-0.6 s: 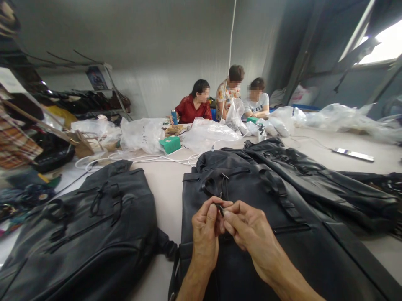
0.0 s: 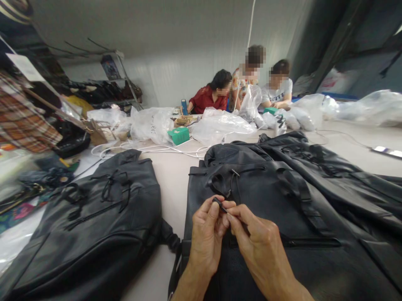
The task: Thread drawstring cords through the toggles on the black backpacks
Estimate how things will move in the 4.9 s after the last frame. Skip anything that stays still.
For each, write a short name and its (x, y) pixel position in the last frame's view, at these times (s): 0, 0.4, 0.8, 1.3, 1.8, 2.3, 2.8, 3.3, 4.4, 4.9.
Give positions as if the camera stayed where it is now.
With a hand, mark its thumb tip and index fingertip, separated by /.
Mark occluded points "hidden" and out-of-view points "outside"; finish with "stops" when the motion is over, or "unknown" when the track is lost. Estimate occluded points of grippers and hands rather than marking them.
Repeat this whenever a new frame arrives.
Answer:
thin metal threading needle: (225, 211) (226, 209) (226, 209) (227, 209) (224, 210) (215, 206) (215, 207) (212, 206) (217, 208) (211, 206)
black cord with toggle: (219, 203) (219, 202) (220, 203) (222, 205) (219, 207) (209, 199) (210, 203) (208, 203) (214, 208) (209, 204)
left hand: (218, 201)/(222, 198) (219, 199)/(222, 197) (220, 200)/(223, 199) (222, 202)/(225, 202) (214, 200)/(226, 207) (204, 198)/(214, 202) (206, 198)/(215, 214) (203, 199)/(212, 213) (211, 199)/(219, 203) (206, 197)/(213, 198)
right hand: (234, 214)/(225, 218) (234, 212)/(223, 209) (235, 211)/(226, 217) (234, 211)/(224, 217) (231, 214)/(224, 220) (221, 210)/(209, 196) (221, 210)/(208, 201) (215, 206)/(211, 202) (219, 210)/(220, 217) (211, 204)/(216, 210)

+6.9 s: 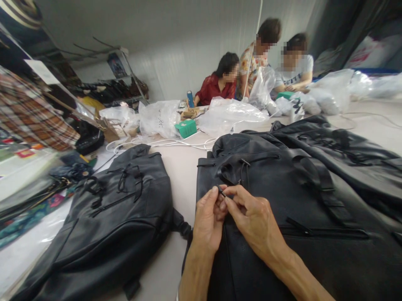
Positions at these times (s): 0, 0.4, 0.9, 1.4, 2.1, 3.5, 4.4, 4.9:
thin metal threading needle: (224, 196) (225, 194) (224, 196) (219, 198) (239, 180) (229, 199) (232, 201) (233, 201)
black cord with toggle: (220, 191) (219, 188) (219, 191) (216, 195) (219, 189) (208, 208) (227, 214) (229, 214)
left hand: (218, 186)/(225, 187) (218, 188)/(223, 185) (216, 188)/(220, 189) (208, 186)/(214, 188) (217, 189)/(223, 187) (206, 202)/(212, 205) (229, 216)/(232, 213) (232, 220)/(235, 213)
right hand: (229, 198)/(223, 194) (228, 198)/(223, 196) (227, 197)/(221, 197) (219, 199)/(216, 202) (242, 184)/(239, 186) (233, 206)/(229, 209) (237, 210)/(234, 212) (239, 210)/(236, 214)

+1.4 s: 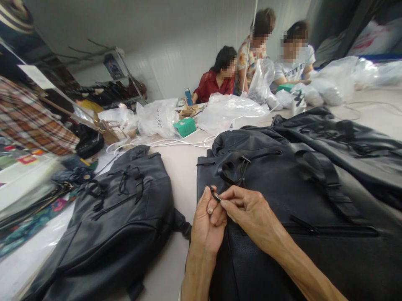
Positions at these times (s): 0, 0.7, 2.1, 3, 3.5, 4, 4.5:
thin metal threading needle: (219, 198) (238, 179) (229, 198) (232, 201) (233, 200) (237, 205) (232, 210)
black cord with toggle: (215, 195) (218, 189) (208, 209) (227, 214) stops
left hand: (207, 186)/(214, 188) (215, 190)/(222, 186) (205, 204)/(211, 206) (230, 217)/(233, 213) (232, 220)/(236, 213) (230, 217)/(233, 210) (229, 216)/(233, 211)
right hand: (218, 200)/(216, 203) (241, 183)/(238, 185) (234, 206)/(230, 209) (237, 209)/(234, 213) (240, 210)/(236, 214) (246, 206)/(235, 202) (242, 212)/(231, 212)

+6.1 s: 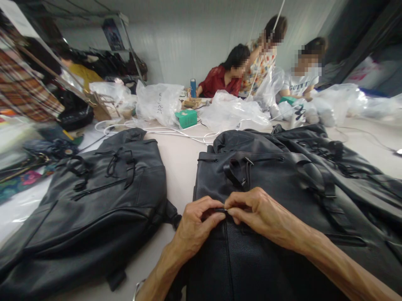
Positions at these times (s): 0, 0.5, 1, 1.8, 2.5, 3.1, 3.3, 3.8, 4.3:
thin metal threading needle: (224, 209) (227, 211) (226, 212) (225, 197) (225, 193) hidden hidden hidden hidden
black cord with toggle: (221, 211) (221, 210) (220, 212) (220, 194) (223, 192) (225, 192) (227, 194) (223, 198) (222, 199)
left hand: (224, 213)/(226, 210) (224, 214)/(224, 207) (224, 216)/(224, 210) (216, 186)/(223, 199) (219, 183)/(227, 181) (223, 188)/(233, 187) (224, 189)/(235, 191) (222, 190)/(231, 193) (214, 199)/(224, 194)
right hand: (233, 209)/(229, 216) (238, 211)/(227, 216) (234, 209)/(228, 211) (232, 199)/(219, 185) (233, 194)/(221, 186) (230, 196)/(224, 188) (227, 194)/(230, 194) (229, 195)/(226, 190) (231, 208)/(216, 187)

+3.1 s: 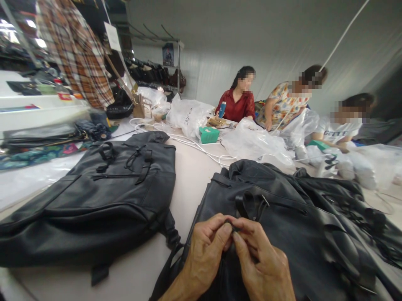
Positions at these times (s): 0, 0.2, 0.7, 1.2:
left hand: (232, 223)/(242, 225) (233, 225)/(242, 230) (230, 225)/(238, 231) (220, 231)/(230, 230)
right hand: (237, 235)/(232, 224) (234, 231)/(237, 232) (237, 234)/(234, 227) (235, 248)/(224, 219)

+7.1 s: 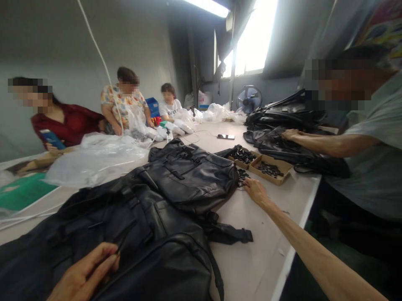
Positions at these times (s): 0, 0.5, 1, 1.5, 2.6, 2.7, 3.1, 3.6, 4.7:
thin metal threading needle: hidden hidden (133, 223) (57, 276) (89, 240) (91, 240) (89, 249) (79, 256) (70, 261)
black cord with toggle: hidden (243, 183) (117, 249) outside (81, 256) (81, 257) (83, 259) (76, 264) (70, 263)
left hand: (116, 254)/(116, 256) (118, 254)/(122, 256) (92, 270)/(100, 232) outside (75, 264)/(78, 281) (75, 264)/(78, 280) (76, 267)/(87, 267) (78, 268)/(89, 265) (62, 264)/(79, 263)
right hand: (243, 185)/(245, 186) (246, 185)/(244, 186) (131, 238)/(133, 236) outside (104, 245)/(93, 257) (103, 251)/(94, 267) (100, 247)/(96, 251) (83, 254)/(79, 259) (86, 251)/(74, 261)

